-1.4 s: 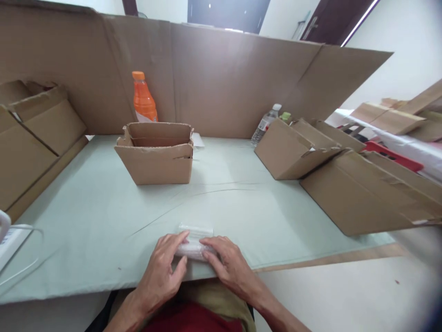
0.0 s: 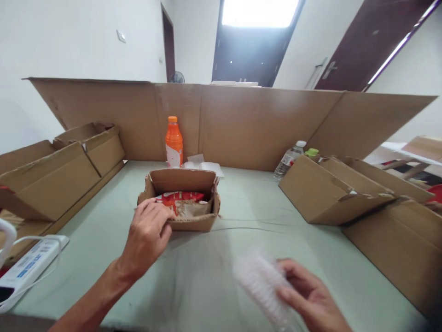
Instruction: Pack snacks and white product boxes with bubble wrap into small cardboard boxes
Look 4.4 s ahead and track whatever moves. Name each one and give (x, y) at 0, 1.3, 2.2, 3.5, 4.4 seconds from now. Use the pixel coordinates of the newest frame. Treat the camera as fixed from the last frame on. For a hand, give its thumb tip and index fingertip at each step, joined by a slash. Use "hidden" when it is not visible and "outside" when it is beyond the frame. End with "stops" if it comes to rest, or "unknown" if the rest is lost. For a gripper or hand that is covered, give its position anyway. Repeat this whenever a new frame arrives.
small cardboard box with red snack packets: (181, 201) (187, 234) (133, 175) (121, 158) (121, 158)
bubble wrap piece: (266, 288) (186, 239) hidden hidden hidden
left hand: (165, 219)/(174, 220) (146, 260)/(131, 235) (134, 205)/(118, 197) (134, 184)/(125, 177) (225, 323)/(226, 290)
right hand: (274, 282)/(272, 280) (241, 266)/(239, 255) (149, 192)/(153, 174) (166, 250)/(163, 231) (322, 181)/(330, 190)

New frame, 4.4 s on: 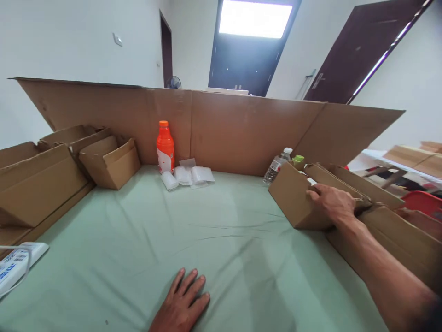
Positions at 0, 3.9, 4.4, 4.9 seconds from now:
small cardboard box with a white product box: (303, 198) (169, 190) (169, 190) (178, 211)
left hand: (207, 331)/(209, 297) outside outside (144, 245)/(141, 215)

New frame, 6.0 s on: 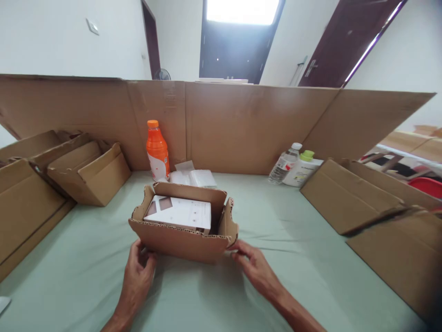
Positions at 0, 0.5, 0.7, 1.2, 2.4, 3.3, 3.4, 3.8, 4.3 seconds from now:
small cardboard box with a white product box: (183, 226) (193, 228) (191, 225) (184, 224) (173, 222) (176, 225) (176, 222) (176, 222) (179, 231)
bubble wrap piece: (202, 178) (201, 179) (214, 173) (239, 203) (238, 201) (238, 206) (239, 205) (236, 200) (254, 254)
left hand: (156, 249)/(149, 237) (154, 248)/(150, 244) (156, 249)/(151, 241) (153, 249)/(150, 235) (151, 251)/(147, 243) (150, 253)/(148, 241) (150, 253)/(148, 241) (151, 253)/(149, 241) (154, 306)/(154, 277)
right hand: (230, 249)/(223, 242) (206, 175)/(209, 177) (222, 166)/(222, 169) (242, 198)/(239, 194) (242, 185)/(244, 177) (253, 220)/(243, 214) (252, 231)/(241, 216) (241, 214)/(235, 210) (274, 281)/(258, 273)

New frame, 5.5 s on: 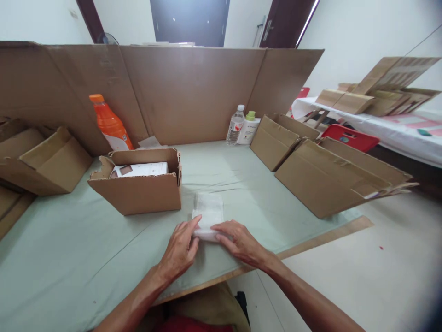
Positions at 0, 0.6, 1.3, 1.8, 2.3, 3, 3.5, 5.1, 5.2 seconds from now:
small cardboard box with a white product box: (139, 183) (139, 183) (139, 183) (139, 183) (139, 183) (139, 183) (139, 183) outside outside
bubble wrap piece: (207, 218) (205, 221) (186, 257) (186, 259) (163, 152) (168, 160) (166, 168) hidden hidden
left hand: (195, 239)/(202, 216) (188, 240)/(181, 217) (187, 264)/(191, 251) (176, 272)/(185, 265) (143, 217)/(146, 213) (147, 221)/(150, 216) (130, 222)/(135, 217) (32, 240)/outside (36, 242)/(2, 246)
right hand: (218, 234)/(210, 229) (216, 233)/(208, 228) (195, 259)/(194, 234) (191, 263)/(187, 232) (170, 147)/(179, 147) (173, 159)/(173, 154) (175, 157)/(176, 163) (57, 221)/(48, 202) (58, 230)/(49, 219)

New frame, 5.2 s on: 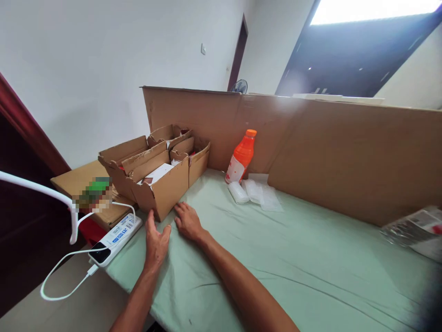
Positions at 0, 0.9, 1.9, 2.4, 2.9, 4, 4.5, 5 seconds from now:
small cardboard box with white and purple packs: hidden hidden hidden (307, 283) (307, 253) (304, 246) (308, 249) (308, 246)
bubble wrap piece: (238, 193) (238, 193) (238, 193) (238, 193) (238, 193) (224, 205) (235, 206) (214, 207)
left hand: (168, 222)/(153, 209) outside (248, 322)/(240, 279) (260, 292)/(256, 253) (242, 225)/(244, 211) (211, 200)/(219, 205) (237, 221)/(227, 200) (207, 198)/(213, 194)
right hand: (175, 219)/(173, 205) outside outside outside/(362, 324) (356, 293)/(340, 284) (352, 290)/(337, 279) (351, 290)/(337, 279) (353, 290)/(339, 282)

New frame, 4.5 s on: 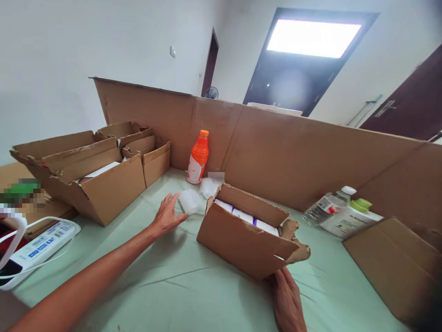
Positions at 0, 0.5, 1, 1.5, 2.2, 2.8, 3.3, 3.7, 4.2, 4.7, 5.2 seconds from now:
bubble wrap piece: (189, 201) (167, 203) (208, 284) outside outside (197, 319) outside outside (257, 232) (269, 232) (261, 238)
left hand: (186, 215)/(181, 196) (157, 194)/(165, 190) (202, 290)/(212, 299) (179, 302)/(179, 300) (198, 315)/(197, 279) (166, 298)/(169, 266) (176, 313)/(177, 272) (182, 329)/(184, 326) (245, 213)/(226, 221) (254, 214)/(233, 220) (220, 200)/(222, 194)
right hand: (270, 263)/(265, 257) (270, 263)/(265, 259) (255, 319)/(229, 281) outside/(375, 330) outside outside/(224, 317) outside/(246, 307) outside (281, 241)/(271, 242) (286, 231)/(275, 225) (341, 257)/(326, 254)

